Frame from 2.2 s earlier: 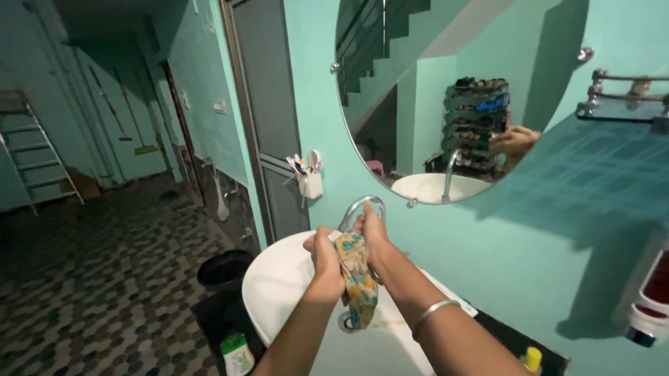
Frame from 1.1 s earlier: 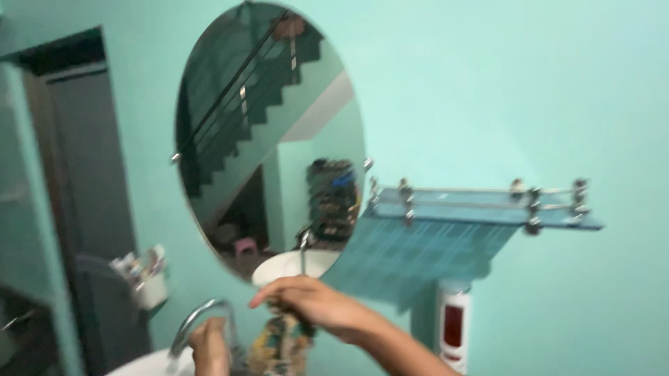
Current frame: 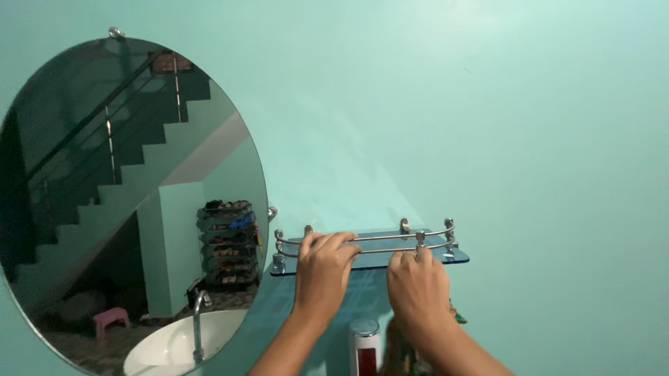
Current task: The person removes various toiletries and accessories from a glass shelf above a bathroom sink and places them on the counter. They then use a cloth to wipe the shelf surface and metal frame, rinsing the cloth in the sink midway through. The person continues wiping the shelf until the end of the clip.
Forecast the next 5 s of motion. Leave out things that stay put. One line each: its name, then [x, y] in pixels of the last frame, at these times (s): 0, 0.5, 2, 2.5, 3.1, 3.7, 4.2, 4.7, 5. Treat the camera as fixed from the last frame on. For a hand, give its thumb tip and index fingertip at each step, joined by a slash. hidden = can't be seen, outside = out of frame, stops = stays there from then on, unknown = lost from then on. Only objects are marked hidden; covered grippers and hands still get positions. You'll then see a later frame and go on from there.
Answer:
floral patterned cloth: [408, 347] [539, 280] [477, 238] [466, 238] [455, 228] [419, 232] [399, 236] [379, 241] [376, 239]
left hand: [355, 256]/[359, 251] [348, 256]/[353, 251] [344, 244]/[345, 233] [332, 243]/[335, 237] [337, 240]/[340, 238] [329, 240]/[326, 235] [300, 231]/[306, 238] [300, 234]/[306, 233] [293, 240]/[302, 234]
right hand: [402, 275]/[403, 264] [489, 189]/[482, 173] [411, 247]/[401, 252] [426, 242]/[413, 248] [391, 238]/[381, 242] [358, 247]/[348, 253] [343, 250]/[331, 256] [327, 253]/[321, 258] [327, 243]/[311, 253]

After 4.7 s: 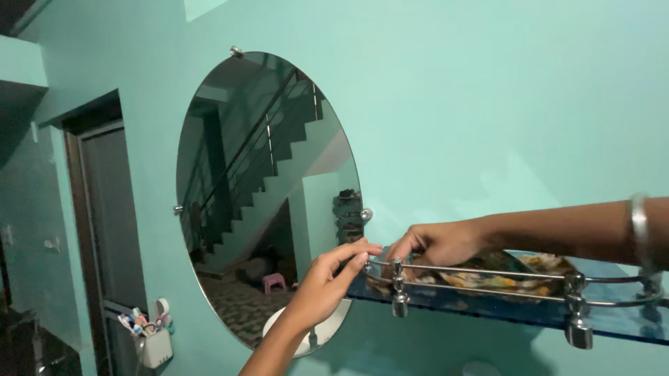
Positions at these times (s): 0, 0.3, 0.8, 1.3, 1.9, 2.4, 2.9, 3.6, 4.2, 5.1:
floral patterned cloth: [489, 275] [486, 269] [473, 276] [486, 270] [475, 271] [488, 270] [480, 268] [487, 271] [474, 271] [481, 269]
left hand: [368, 255]/[381, 252] [361, 260]/[376, 252] [340, 272]/[370, 247] [342, 271]/[370, 250] [338, 271]/[366, 255] [341, 272]/[367, 257] [345, 272]/[369, 254] [353, 275]/[368, 259] stops
right hand: [409, 280]/[402, 285] [413, 265]/[391, 274] [394, 275]/[375, 290] [418, 264]/[395, 268] [397, 260]/[386, 261] [427, 266]/[435, 270] [407, 253]/[386, 257] [412, 268]/[398, 271] [400, 260]/[402, 257] [407, 261]/[410, 262]

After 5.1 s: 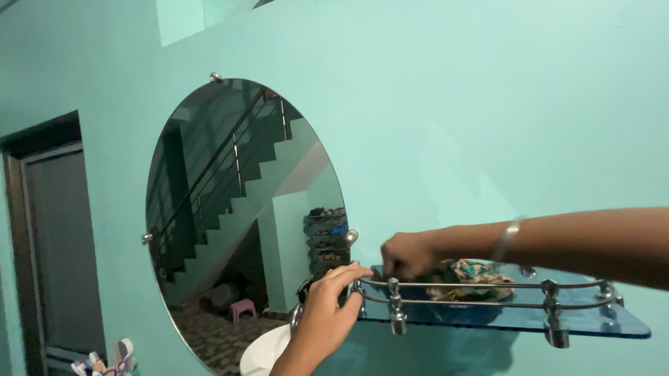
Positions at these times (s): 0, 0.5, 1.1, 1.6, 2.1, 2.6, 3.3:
floral patterned cloth: [464, 281] [491, 272] [518, 271] [503, 278] [503, 269] [498, 275] [504, 268]
left hand: [355, 293]/[366, 275] [357, 292]/[368, 273] [365, 282]/[368, 274] [370, 279]/[369, 272] [383, 281]/[372, 271] stops
right hand: [397, 278]/[399, 278] [437, 261]/[420, 269] [476, 262]/[477, 269] [430, 281]/[412, 286] [428, 273]/[425, 277] [460, 283]/[445, 290] [467, 274]/[459, 278]

